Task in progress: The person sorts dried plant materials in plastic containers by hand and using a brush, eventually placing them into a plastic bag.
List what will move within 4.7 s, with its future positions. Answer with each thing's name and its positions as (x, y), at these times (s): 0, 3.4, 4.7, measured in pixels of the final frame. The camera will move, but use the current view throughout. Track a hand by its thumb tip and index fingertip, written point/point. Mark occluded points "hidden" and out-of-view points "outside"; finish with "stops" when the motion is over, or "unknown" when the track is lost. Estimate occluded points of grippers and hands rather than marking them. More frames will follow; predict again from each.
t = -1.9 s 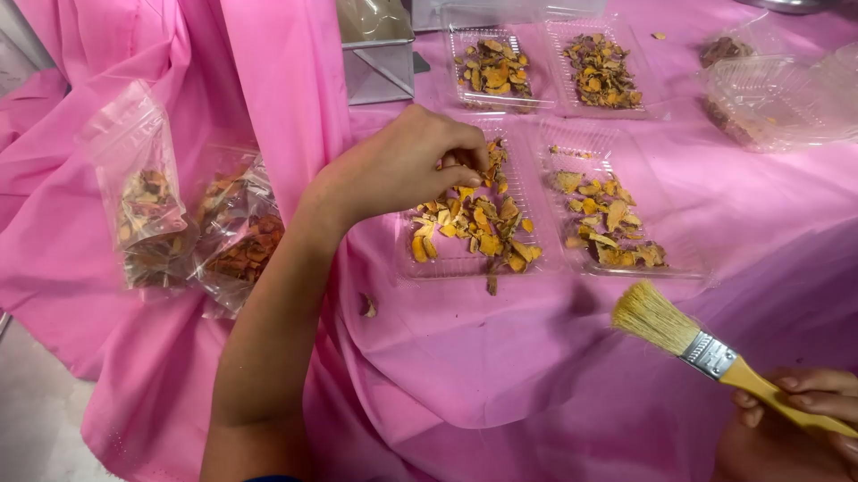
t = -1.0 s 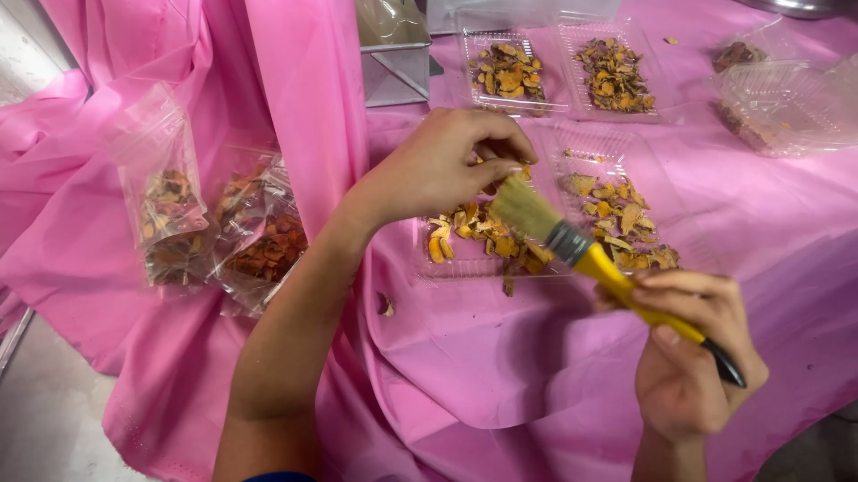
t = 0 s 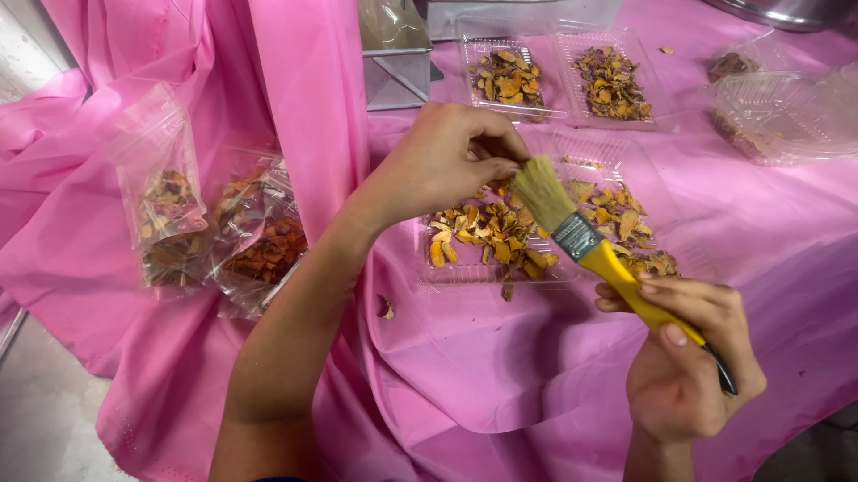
yellow-handled paintbrush: (602, 261) hidden (714, 228)
brown dried root slice: (520, 169) (522, 141) (573, 138)
left hand: (514, 173)/(531, 167) (511, 140)/(523, 140) (554, 150)/(569, 133)

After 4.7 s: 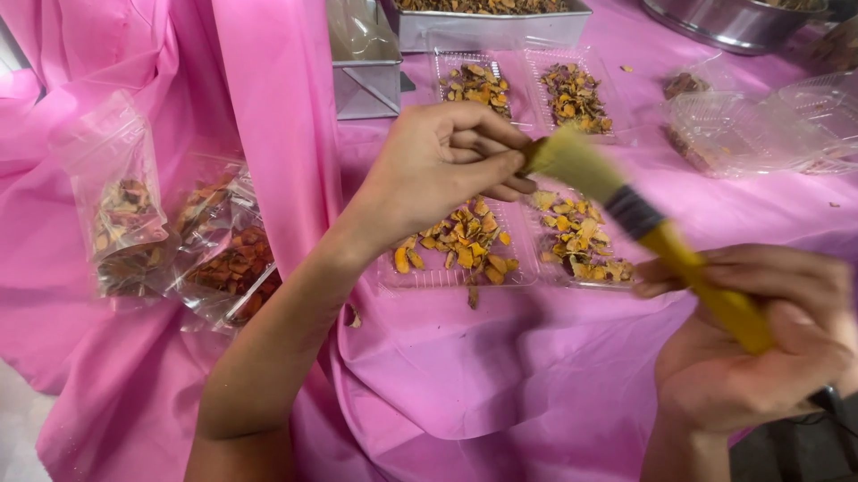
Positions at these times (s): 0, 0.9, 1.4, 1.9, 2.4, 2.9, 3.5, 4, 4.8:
yellow-handled paintbrush: (664, 241) (698, 326) (658, 383) (639, 411) (624, 432) (614, 421) (612, 418) (750, 412) (583, 318)
brown dried root slice: (532, 153) (541, 172) hidden hidden hidden hidden hidden hidden hidden
orange dried root slice: hidden hidden hidden hidden hidden hidden hidden (498, 183) (524, 192)
left hand: (515, 164)/(528, 147) (538, 176)/(542, 168) (480, 203)/(492, 194) (463, 251)/(479, 234) (427, 216)/(465, 233) (463, 206)/(472, 217) (460, 202)/(489, 212) (490, 179)/(498, 179) (522, 189)/(523, 187)
right hand: (781, 320)/(742, 315) (830, 381)/(766, 372) unknown

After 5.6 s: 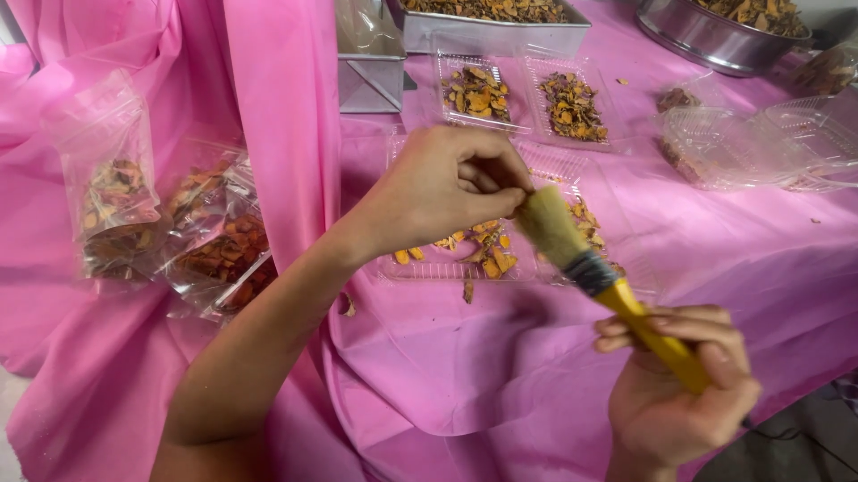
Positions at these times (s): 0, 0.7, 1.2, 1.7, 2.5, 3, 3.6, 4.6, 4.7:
yellow-handled paintbrush: (614, 293) (726, 354) (697, 347) (597, 264) (607, 288) (749, 339) (709, 346) (707, 297) (734, 308)
pinch of dried root slices: hidden hidden hidden (505, 183) (519, 187) (594, 174) hidden hidden hidden
left hand: (519, 202)/(529, 193) (526, 196)/(516, 212) (490, 245)/(490, 247) (509, 183)/(514, 185) (520, 195)/(527, 189) (604, 188)/(605, 178) (507, 191)/(523, 200) (577, 229)/(574, 227) (591, 199)/(593, 219)
right hand: (714, 355)/(658, 336) (825, 406)/(777, 390) (793, 392)/(743, 384) (686, 319)/(640, 301) (707, 324)/(646, 318) (853, 403)/(804, 389) (807, 392)/(751, 373) (798, 373)/(748, 338) (826, 387)/(777, 353)

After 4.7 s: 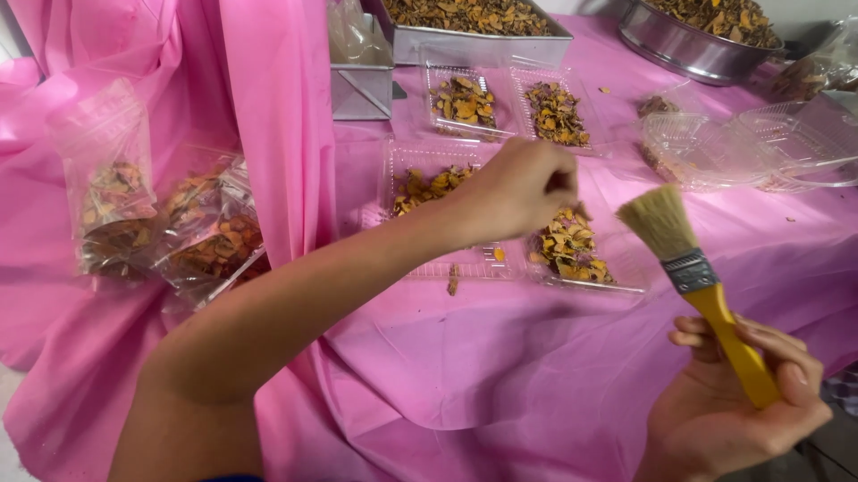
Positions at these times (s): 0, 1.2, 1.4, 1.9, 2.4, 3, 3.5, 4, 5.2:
yellow-handled paintbrush: (705, 299) (566, 244) (539, 262) (540, 270) (534, 272) (704, 315) (694, 324) (653, 317) (563, 267)
left hand: (569, 198)/(571, 217) (474, 180)/(479, 172) (473, 179)/(478, 174) (480, 183)/(487, 181) (483, 185)/(490, 183) (569, 203)/(573, 194) (441, 221)/(438, 222) (386, 206)/(391, 218) (466, 214)/(455, 214)
right hand: (792, 371)/(745, 340) (640, 294)/(607, 273) (619, 294)/(572, 285) (622, 298)/(573, 291) (617, 302)/(568, 295) (784, 375)/(745, 348) (777, 379)/(736, 359) (741, 364)/(693, 345) (637, 318)/(595, 302)

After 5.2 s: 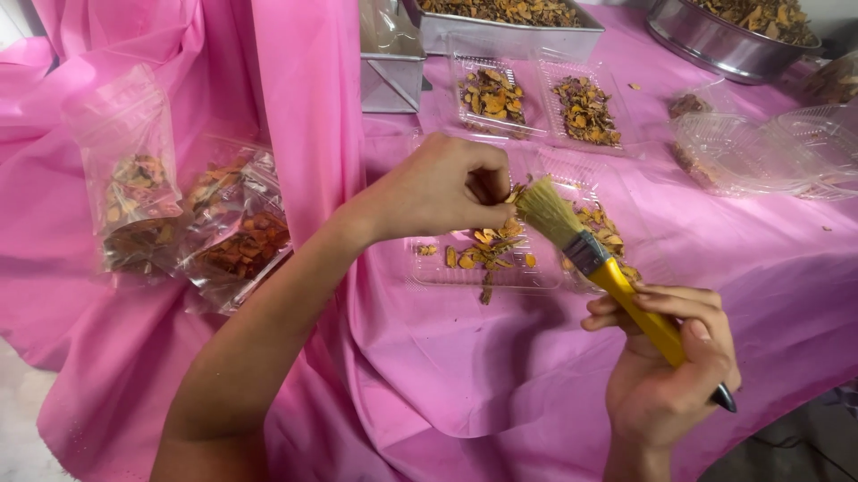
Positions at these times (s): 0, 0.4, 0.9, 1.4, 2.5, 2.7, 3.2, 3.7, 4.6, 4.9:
yellow-handled paintbrush: (607, 274) (625, 276) (635, 295) (615, 307) (756, 371) (794, 383) (745, 364) (664, 305) (595, 262) (572, 281)
curled dried root pieces: (516, 195) (524, 192) (527, 210) (528, 207) (613, 190) hidden hidden hidden hidden hidden
pinch of dried root slices: hidden hidden hidden hidden hidden hidden hidden hidden (510, 184) (533, 183)
left hand: (507, 216)/(496, 215) (516, 218)/(507, 213) (515, 231)/(508, 230) (511, 233)/(515, 226) (596, 200)/(595, 197) (609, 197)/(608, 211) (469, 248)/(492, 232) (486, 200)/(499, 195) (501, 195)/(519, 186) (525, 189)/(529, 182)
right hand: (689, 332)/(641, 312) (712, 336)/(665, 314) (741, 347)/(677, 336) (721, 360)/(652, 351) outside/(803, 414) outside/(843, 427) (841, 411)/(791, 403) (767, 341)/(707, 328) (677, 308)/(631, 296) (669, 318)/(610, 312)

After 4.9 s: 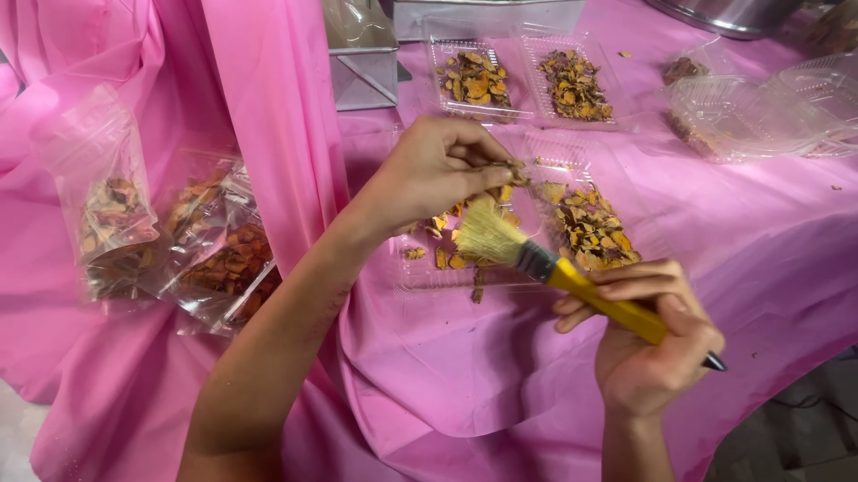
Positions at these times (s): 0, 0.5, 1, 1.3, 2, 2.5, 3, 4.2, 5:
yellow-handled paintbrush: (564, 274) (593, 269) (791, 325) (811, 322) (582, 256) (581, 252) (616, 240) (773, 304) (670, 254)
left hand: (508, 181)/(512, 173) (524, 186)/(531, 172) (602, 163)/(618, 169) (472, 222)/(476, 215) (495, 176)/(513, 158) (480, 174)/(508, 166) (484, 181)/(519, 171) (490, 208)/(497, 174) (471, 162)/(482, 148)
right hand: (668, 306)/(606, 304) (697, 298)/(636, 297) (839, 372)/(821, 347) outside/(829, 344) (684, 277)/(621, 277) (701, 257)/(628, 274) (739, 271)/(665, 272) outside/(817, 326) (787, 276)/(718, 275)

